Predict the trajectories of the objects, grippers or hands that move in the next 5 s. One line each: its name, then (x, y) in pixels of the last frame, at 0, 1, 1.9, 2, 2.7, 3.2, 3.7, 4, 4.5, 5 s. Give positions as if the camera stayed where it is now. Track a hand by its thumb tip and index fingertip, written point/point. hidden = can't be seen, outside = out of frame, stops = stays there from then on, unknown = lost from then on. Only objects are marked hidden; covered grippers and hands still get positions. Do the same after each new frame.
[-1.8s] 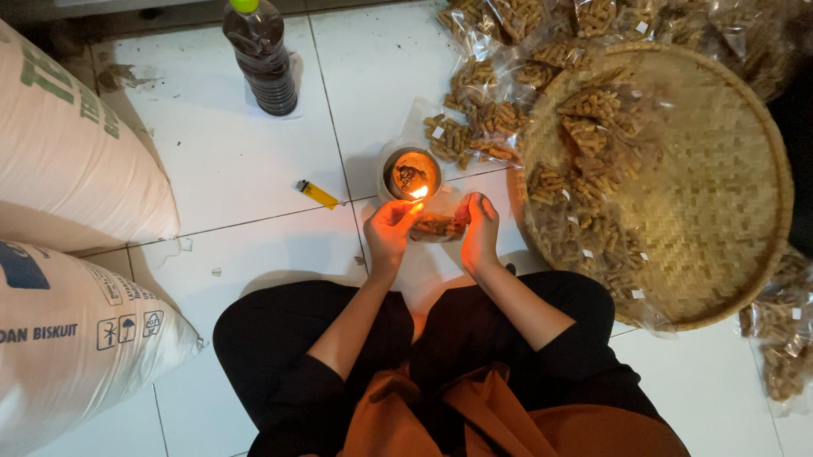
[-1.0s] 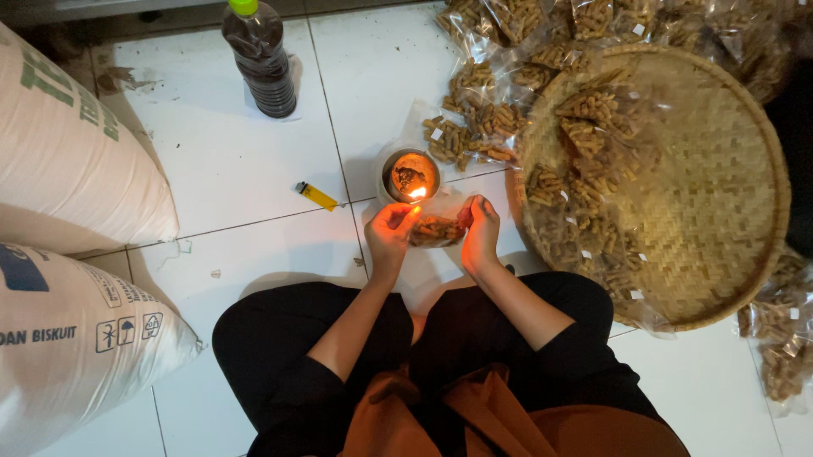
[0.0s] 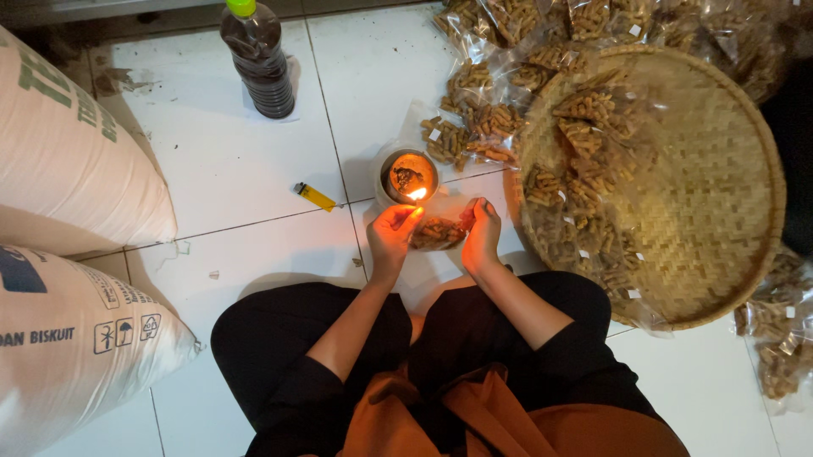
clear plastic bag of snack sticks: hidden hidden hidden (612, 121) (542, 202) (444, 257) (426, 251) (427, 259) (424, 259) (425, 266)
left hand: (417, 214)/(417, 211) (428, 231)/(429, 229) (452, 252)/(447, 228) (451, 252)/(447, 231) (480, 289)/(460, 222) (458, 283)/(448, 234) (433, 255)/(427, 230) (433, 256)/(425, 228) (426, 248)/(423, 245) (402, 233)/(416, 226)
right hand: (484, 198)/(472, 207) (485, 224)/(488, 221) (650, 67)/(670, 54) (651, 68)/(665, 54) (559, 194)/(566, 188) (471, 255)/(493, 192) (442, 256)/(446, 227) (443, 246)/(442, 232) (444, 240)/(438, 246) (464, 227)/(444, 228)

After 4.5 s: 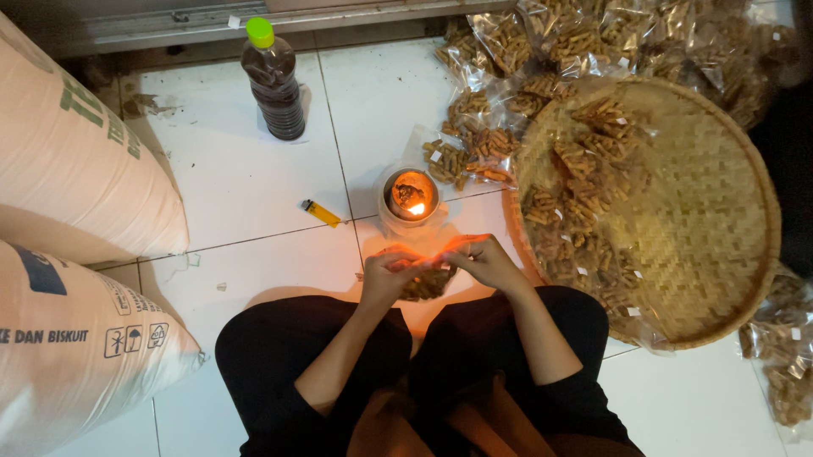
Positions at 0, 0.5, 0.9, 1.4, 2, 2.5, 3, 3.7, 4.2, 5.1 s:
clear plastic bag of snack sticks: (426, 274) (426, 280) (422, 265) (416, 249) (414, 243) (417, 241) (418, 241) (414, 242) (411, 246) (408, 250)
left hand: (427, 263)/(424, 261) (404, 248)/(418, 242) (387, 240)/(401, 246) (410, 235)/(390, 230) (408, 226)/(408, 226) (410, 224)/(411, 223) (411, 224)/(409, 220) (404, 235)/(404, 230) (402, 239)/(402, 233) (396, 248)/(394, 243)
right hand: (445, 255)/(439, 262) (464, 242)/(445, 243) (460, 242)/(447, 242) (427, 234)/(437, 222) (425, 225)/(423, 225) (428, 222)/(425, 221) (428, 223)/(428, 221) (428, 224)/(421, 224) (429, 225)/(420, 224) (426, 225)/(414, 232)

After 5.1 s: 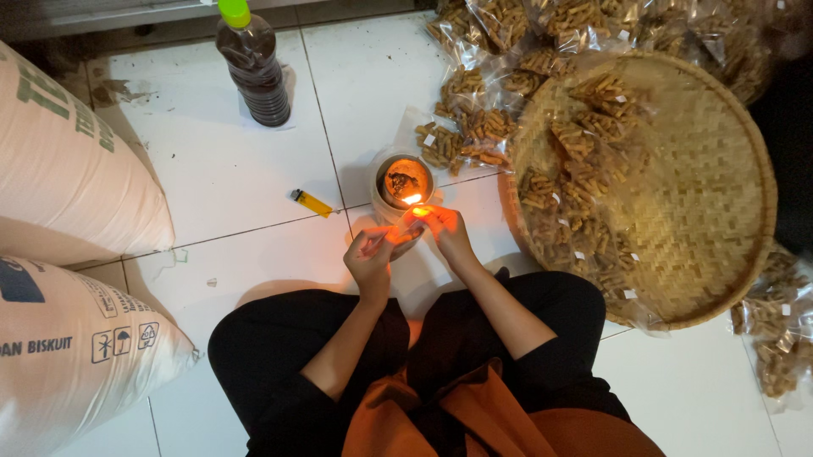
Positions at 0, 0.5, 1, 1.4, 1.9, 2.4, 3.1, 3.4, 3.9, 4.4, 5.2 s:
clear plastic bag of snack sticks: (403, 239) (400, 241) (420, 232) (423, 231) (426, 231) (428, 231) (429, 233) (429, 234) (430, 234) (429, 235) (438, 248)
left hand: (390, 236)/(389, 232) (384, 241)/(384, 238) (405, 218)/(403, 219) (408, 212)/(405, 213) (410, 213)/(409, 211) (409, 213)/(410, 209) (410, 214)/(409, 209) (409, 216)/(409, 211) (411, 215)/(408, 212) (409, 216)/(408, 215) (418, 241)/(416, 236)
right hand: (420, 212)/(409, 220) (419, 213)/(407, 222) (444, 207)/(433, 216) (453, 206)/(441, 214) (460, 207)/(448, 213) (468, 205)/(453, 212) (473, 206)/(458, 214) (473, 208)/(460, 215) (475, 210)/(463, 216) (476, 212)/(464, 216) (474, 238)/(478, 232)

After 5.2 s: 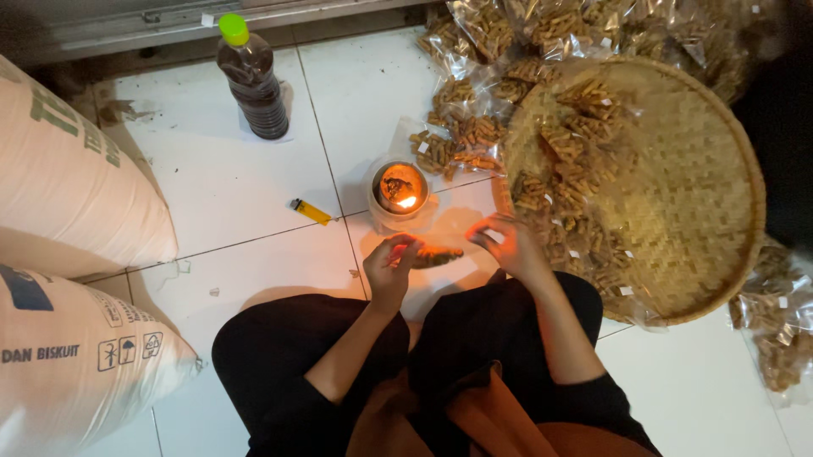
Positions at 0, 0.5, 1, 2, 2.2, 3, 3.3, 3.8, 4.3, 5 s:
clear plastic bag of snack sticks: (436, 251) (620, 75) hidden hidden hidden hidden hidden hidden hidden hidden
clear plastic bag of snack sticks: (588, 100) (588, 104) (589, 107) (504, 256) (452, 310) (425, 279) (437, 269) (409, 254) (408, 251) (412, 241)
left hand: (416, 246)/(413, 241) (445, 262)/(433, 234) (442, 265)/(441, 252) (451, 281)/(436, 223) (452, 307)/(455, 255) (399, 242)/(407, 228) (399, 245)/(407, 233) (372, 230)/(386, 230) (402, 236)/(377, 218) (407, 219)/(404, 217)
right hand: (470, 240)/(474, 235) (699, 52)/(685, 55) (635, 70)/(629, 81) (573, 206)/(558, 225) (491, 250)/(485, 255) (460, 223)/(442, 234) (460, 228)/(445, 228) (446, 240)/(433, 233) (424, 233)/(431, 217) (420, 221)/(421, 218)

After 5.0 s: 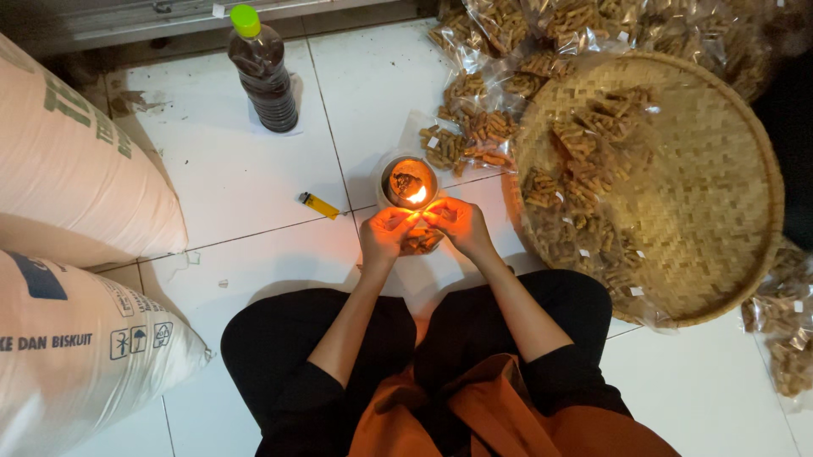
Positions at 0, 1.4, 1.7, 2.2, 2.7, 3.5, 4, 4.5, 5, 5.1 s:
left hand: (415, 214)/(412, 212) (406, 218)/(406, 214) (403, 221)/(403, 217) (402, 218)/(402, 217) (397, 226)/(398, 222) (394, 235)/(395, 231) (388, 237)/(388, 236) (394, 233)/(393, 231) (411, 215)/(410, 214) (412, 216)/(411, 214)
right hand: (428, 217)/(429, 214) (427, 212)/(430, 211) (431, 211)/(429, 211) (430, 211)/(426, 213) (428, 211)/(422, 211) (430, 211)/(420, 213) (428, 215)/(418, 218) (433, 212)/(423, 219) (460, 208)/(445, 214) (461, 208)/(446, 214)

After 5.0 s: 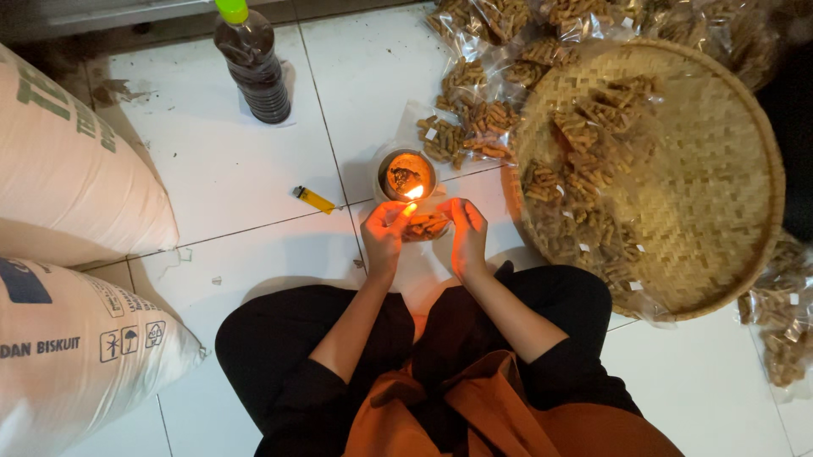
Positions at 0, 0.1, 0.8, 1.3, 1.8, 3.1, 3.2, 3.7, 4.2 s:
clear plastic bag of snack sticks: (426, 223) (427, 223) (428, 223) (430, 225) (431, 225) (431, 228) (431, 228) (426, 232) (485, 241)
left hand: (409, 209)/(408, 208) (409, 210)/(408, 207) (410, 212)/(409, 209) (412, 210)/(410, 208) (413, 210)/(412, 208) (413, 208)/(413, 206) (413, 206)/(413, 205) (421, 229)/(420, 225) (427, 239)/(420, 226)
right hand: (458, 201)/(443, 207) (459, 201)/(444, 207) (466, 200)/(452, 208) (474, 202)/(458, 209) (478, 200)/(462, 208) (482, 202)/(469, 209) (481, 200)/(467, 206) (428, 223)/(431, 217) (522, 213)/(518, 218)

